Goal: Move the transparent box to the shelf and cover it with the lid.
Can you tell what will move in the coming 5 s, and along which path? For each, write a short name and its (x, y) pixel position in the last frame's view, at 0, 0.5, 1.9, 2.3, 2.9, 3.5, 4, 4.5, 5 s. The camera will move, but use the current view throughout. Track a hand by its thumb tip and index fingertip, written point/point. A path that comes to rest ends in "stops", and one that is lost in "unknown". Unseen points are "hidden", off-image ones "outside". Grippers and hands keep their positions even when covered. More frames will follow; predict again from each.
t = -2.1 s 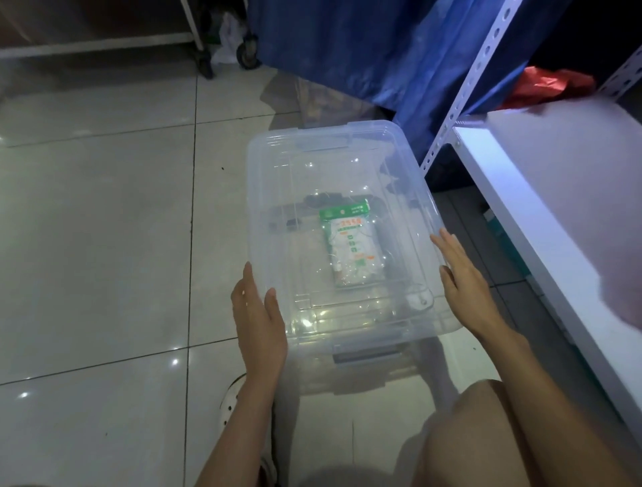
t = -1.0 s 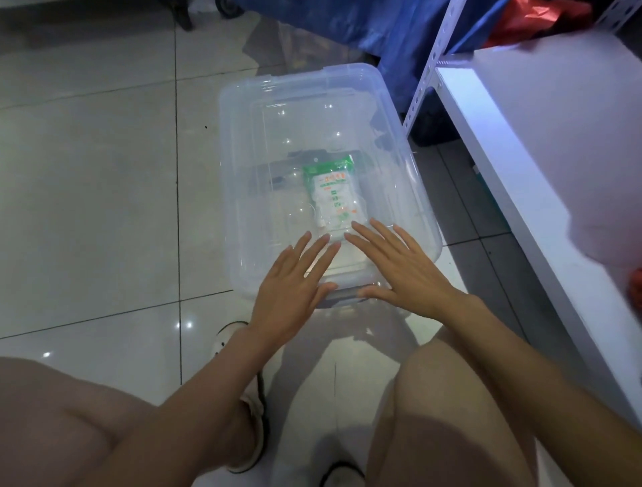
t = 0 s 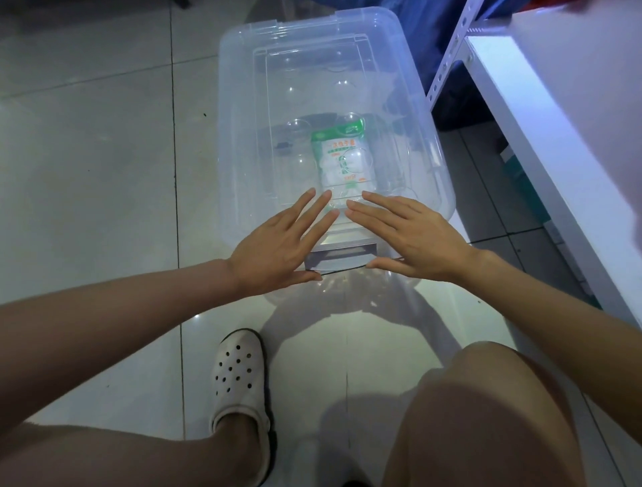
transparent plastic storage box: (333, 163) (333, 163) (333, 163) (320, 185) (322, 220) (327, 206) (322, 197) (323, 198) (323, 202)
transparent plastic box lid: (329, 128) (330, 129) (327, 163) (333, 182) (341, 231) (344, 225) stops
left hand: (324, 272)/(329, 209) (329, 260)/(334, 214) (319, 156)/(330, 132) (322, 108)/(319, 78) (314, 163)/(334, 151) (313, 105)/(318, 104) (315, 111)/(319, 105) (316, 121)/(320, 107) (315, 121)/(321, 108)
right hand: (364, 257)/(351, 207) (362, 255)/(356, 220) (354, 138)/(352, 107) (337, 107)/(345, 79) (354, 161)/(358, 141) (331, 92)/(335, 101) (331, 98)/(326, 100) (323, 113)/(323, 96) (328, 113)/(327, 99)

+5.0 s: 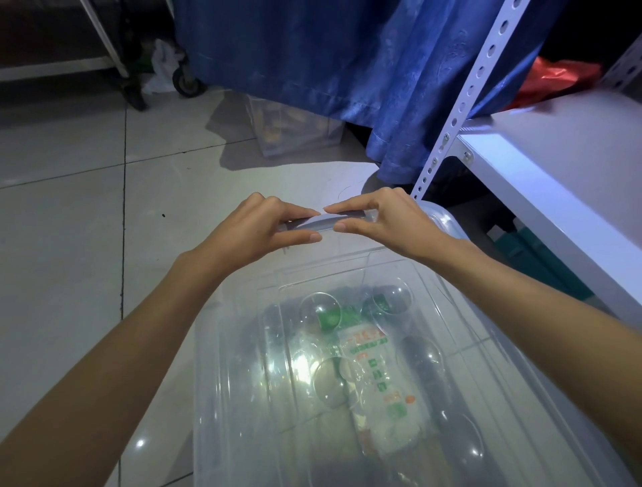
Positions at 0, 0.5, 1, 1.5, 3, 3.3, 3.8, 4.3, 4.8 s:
transparent plastic storage box: (373, 372) (347, 361) (329, 332) (288, 346) (265, 346) (276, 324) (344, 124) (607, 17) outside
transparent plastic box lid: (373, 362) (349, 349) (334, 303) (290, 316) (259, 320) (273, 292) (326, 51) outside outside
left hand: (321, 235)/(322, 216) (254, 221)/(252, 207) (157, 227)/(152, 227) (68, 294)/(51, 259) (69, 363)/(30, 316) (60, 338)/(19, 286) outside (21, 76)/outside (204, 107)/(185, 54)
right hand: (336, 223)/(329, 205) (310, 285)/(327, 227) (230, 274)/(248, 216) (182, 310)/(178, 247) (437, 253)/(438, 217) (487, 200)/(485, 153) outside unknown

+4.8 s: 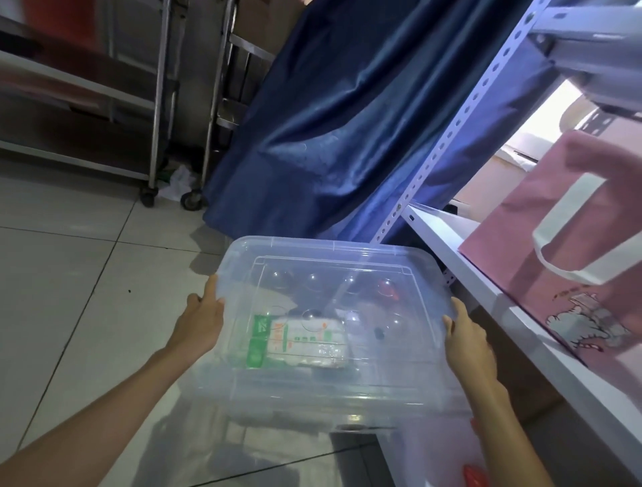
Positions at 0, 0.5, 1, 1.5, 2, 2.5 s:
transparent plastic storage box: (329, 339) (340, 334) (366, 331) (406, 348) (434, 349) (438, 345)
transparent plastic box lid: (332, 319) (342, 316) (375, 310) (422, 319) (452, 324) (458, 323)
left hand: (220, 295)/(220, 273) (233, 290)/(230, 269) (281, 288)/(271, 257) (352, 305)/(332, 270) (394, 327)/(383, 288) (419, 349)/(407, 297)
right hand: (450, 315)/(455, 299) (414, 326)/(421, 300) (414, 329)/(408, 318) (398, 356)/(393, 337) (404, 375)/(420, 339) (437, 376)/(444, 338)

